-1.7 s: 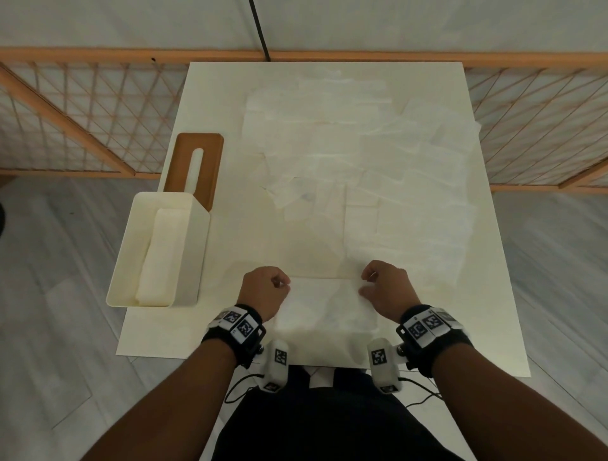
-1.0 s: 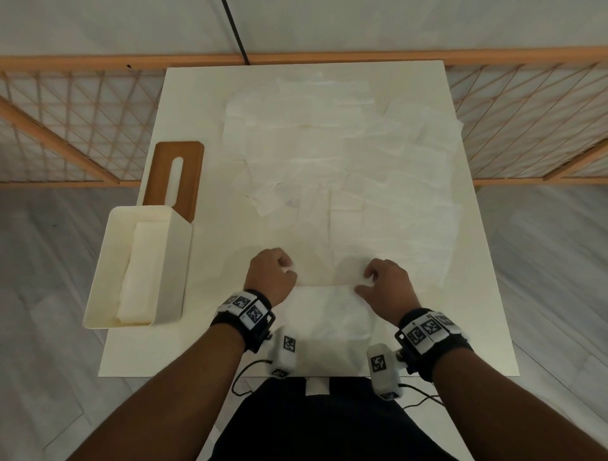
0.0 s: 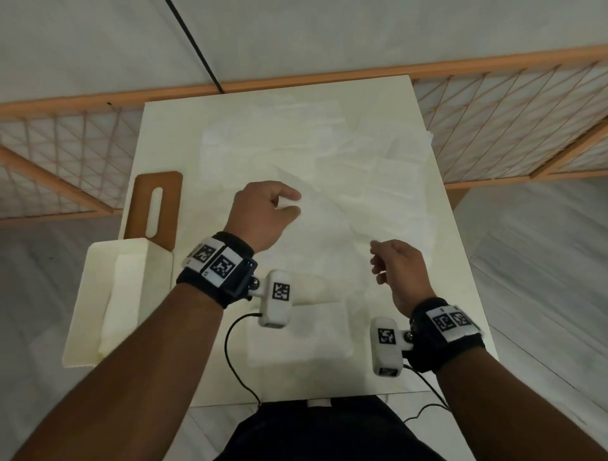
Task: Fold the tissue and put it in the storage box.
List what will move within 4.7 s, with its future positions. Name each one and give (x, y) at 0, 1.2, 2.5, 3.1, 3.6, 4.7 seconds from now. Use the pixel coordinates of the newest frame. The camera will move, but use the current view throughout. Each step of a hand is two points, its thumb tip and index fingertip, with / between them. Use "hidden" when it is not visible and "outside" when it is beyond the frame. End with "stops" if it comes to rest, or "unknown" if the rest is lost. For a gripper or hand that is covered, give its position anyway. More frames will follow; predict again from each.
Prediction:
white tissue: (313, 233) (222, 234) (274, 315) (291, 335) stops
white tissue: hidden hidden (269, 237) (269, 237) (269, 237) (281, 244)
left hand: (294, 205)/(297, 195) (180, 229)/(169, 183) (231, 316)/(229, 301) (250, 329)/(249, 326) (238, 285)/(225, 276) (237, 255)/(234, 261)
right hand: (373, 245)/(374, 257) (279, 228)/(268, 240) (312, 304)/(310, 270) (330, 326)/(332, 305) (331, 324)/(334, 302) (325, 296)/(330, 292)

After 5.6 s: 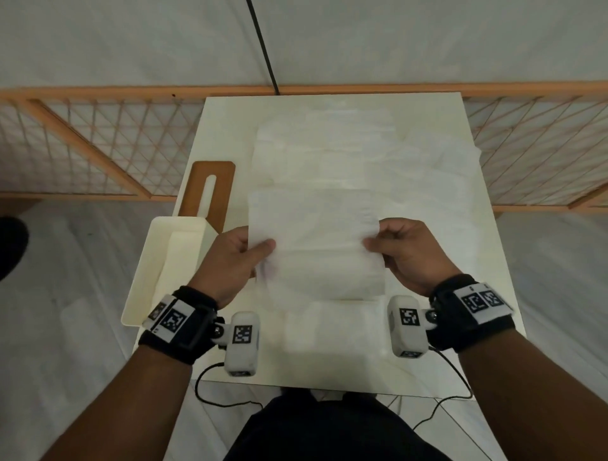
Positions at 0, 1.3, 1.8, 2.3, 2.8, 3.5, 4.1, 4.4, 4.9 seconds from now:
white tissue: (316, 244) (333, 333) (333, 327) (334, 331) (334, 331) (334, 331) (334, 331) (334, 331) hidden
white tissue: hidden hidden hidden (303, 212) (309, 201) (310, 233) (320, 269) (329, 314) (333, 326)
left hand: (268, 241)/(277, 231) (287, 318)/(295, 315) (288, 309)/(293, 309) (283, 211)/(268, 203) (274, 189)/(272, 192) (258, 225)/(263, 221) (267, 246)/(266, 240) (281, 300)/(291, 297) (289, 314)/(293, 310)
right hand: (366, 243)/(364, 239) (370, 321)/(371, 307) (380, 311)/(376, 303) (361, 288)/(364, 282) (371, 273)/(376, 269) (346, 209)/(341, 205) (360, 248)/(362, 229) (370, 298)/(370, 293) (374, 316)/(369, 308)

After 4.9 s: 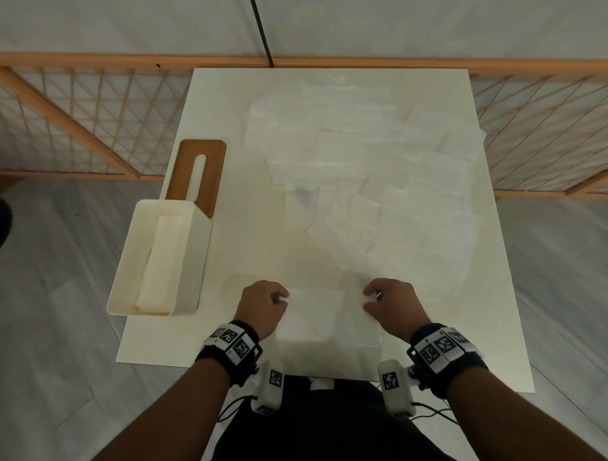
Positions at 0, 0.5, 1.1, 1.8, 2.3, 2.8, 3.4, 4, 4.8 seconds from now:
white tissue: hidden hidden (314, 210) (318, 206) (260, 209) (292, 225) (327, 236) (325, 300) (324, 315)
left hand: (282, 302)/(286, 297) (284, 303)/(280, 301) (293, 221)/(274, 211) (284, 186)/(285, 190) (238, 226)/(249, 207) (244, 209)/(252, 198) (254, 199)/(271, 220) (284, 296)/(284, 285) (286, 304)/(286, 298)
right hand: (370, 305)/(365, 296) (371, 308)/(381, 306) (371, 283)/(382, 284) (368, 252)/(380, 259) (316, 198)/(296, 214) (341, 207)/(331, 198) (404, 204)/(384, 211) (367, 296)/(368, 284) (364, 313)/(363, 301)

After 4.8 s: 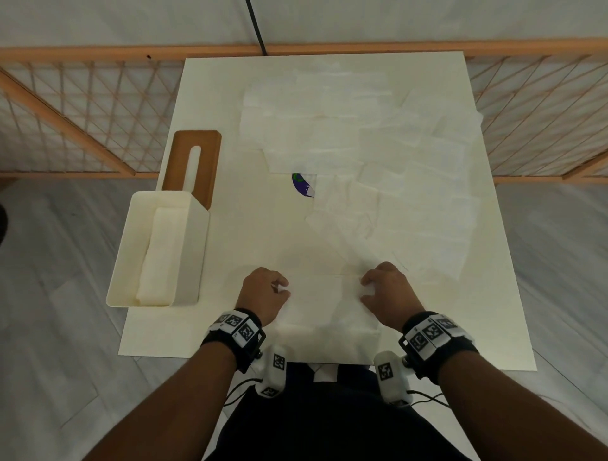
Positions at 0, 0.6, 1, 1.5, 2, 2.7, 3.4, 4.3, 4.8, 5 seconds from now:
white tissue: hidden (345, 216) (349, 211) (300, 190) (323, 208) (317, 250) (327, 301) (327, 310) stops
white tissue: hidden hidden hidden hidden hidden hidden hidden (312, 153) (316, 157) (315, 169)
left hand: (287, 292)/(287, 287) (324, 222)/(311, 225) (316, 188)/(323, 185) (255, 204)/(256, 167) (270, 216)/(279, 199) (259, 229)/(267, 228) (286, 288)/(287, 283) (288, 188)/(269, 186) (296, 169)/(287, 175) (290, 180)/(289, 181)
right hand: (365, 299)/(364, 287) (376, 276)/(379, 269) (381, 245)/(384, 261) (352, 182)/(341, 172) (366, 196)/(360, 187) (366, 225)/(366, 220) (368, 298)/(364, 288) (367, 269)/(373, 267) (371, 247)/(378, 247) (368, 242)/(376, 244)

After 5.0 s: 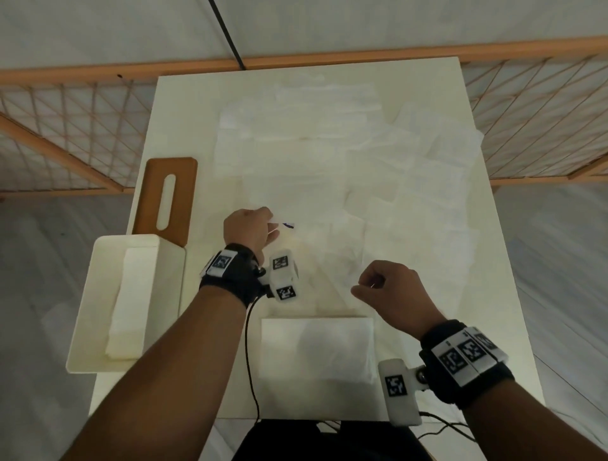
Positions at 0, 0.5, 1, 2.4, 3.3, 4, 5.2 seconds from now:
white tissue: (295, 204) (267, 296) (267, 346) (294, 381) (298, 405) stops
white tissue: hidden hidden hidden hidden (396, 283) (373, 286) (35, 430)
left hand: (269, 215)/(267, 217) (224, 303)/(242, 261) (235, 299)/(245, 281) (257, 345)/(264, 338) (258, 332)/(258, 334) (394, 269)/(358, 236) (110, 278)/(163, 213)
right hand: (355, 288)/(363, 291) (324, 258)/(310, 249) (339, 300)/(325, 276) (355, 351)/(350, 340) (391, 257)/(386, 262) (383, 233)/(379, 241) (284, 243)/(272, 217)

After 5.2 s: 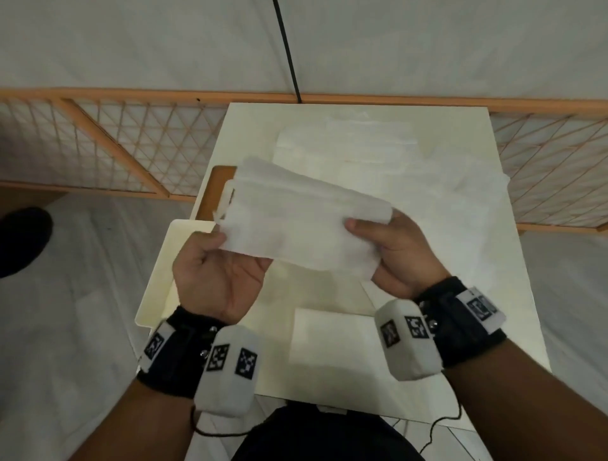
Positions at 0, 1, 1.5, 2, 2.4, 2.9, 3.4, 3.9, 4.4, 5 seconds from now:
white tissue: (304, 219) (348, 274) (334, 311) (342, 342) (342, 340) (347, 346) stops
white tissue: hidden hidden hidden (415, 270) (415, 270) (416, 264) (405, 258) (353, 261) (341, 281) (345, 290)
left hand: (236, 222)/(258, 192) (276, 256)/(294, 241) (293, 295)/(295, 281) (302, 330)/(303, 325) (302, 327)/(302, 323) (297, 314)/(295, 311) (357, 268)/(340, 203) (314, 241)/(306, 213) (303, 260)/(302, 248) (292, 271)/(291, 263)
right hand: (346, 223)/(334, 207) (401, 256)/(390, 243) (382, 298)/(384, 284) (382, 347)/(380, 331) (378, 336)/(380, 324) (417, 292)/(417, 300) (428, 255)/(430, 254) (393, 253)/(390, 227) (380, 267)/(384, 258) (389, 285)/(392, 269)

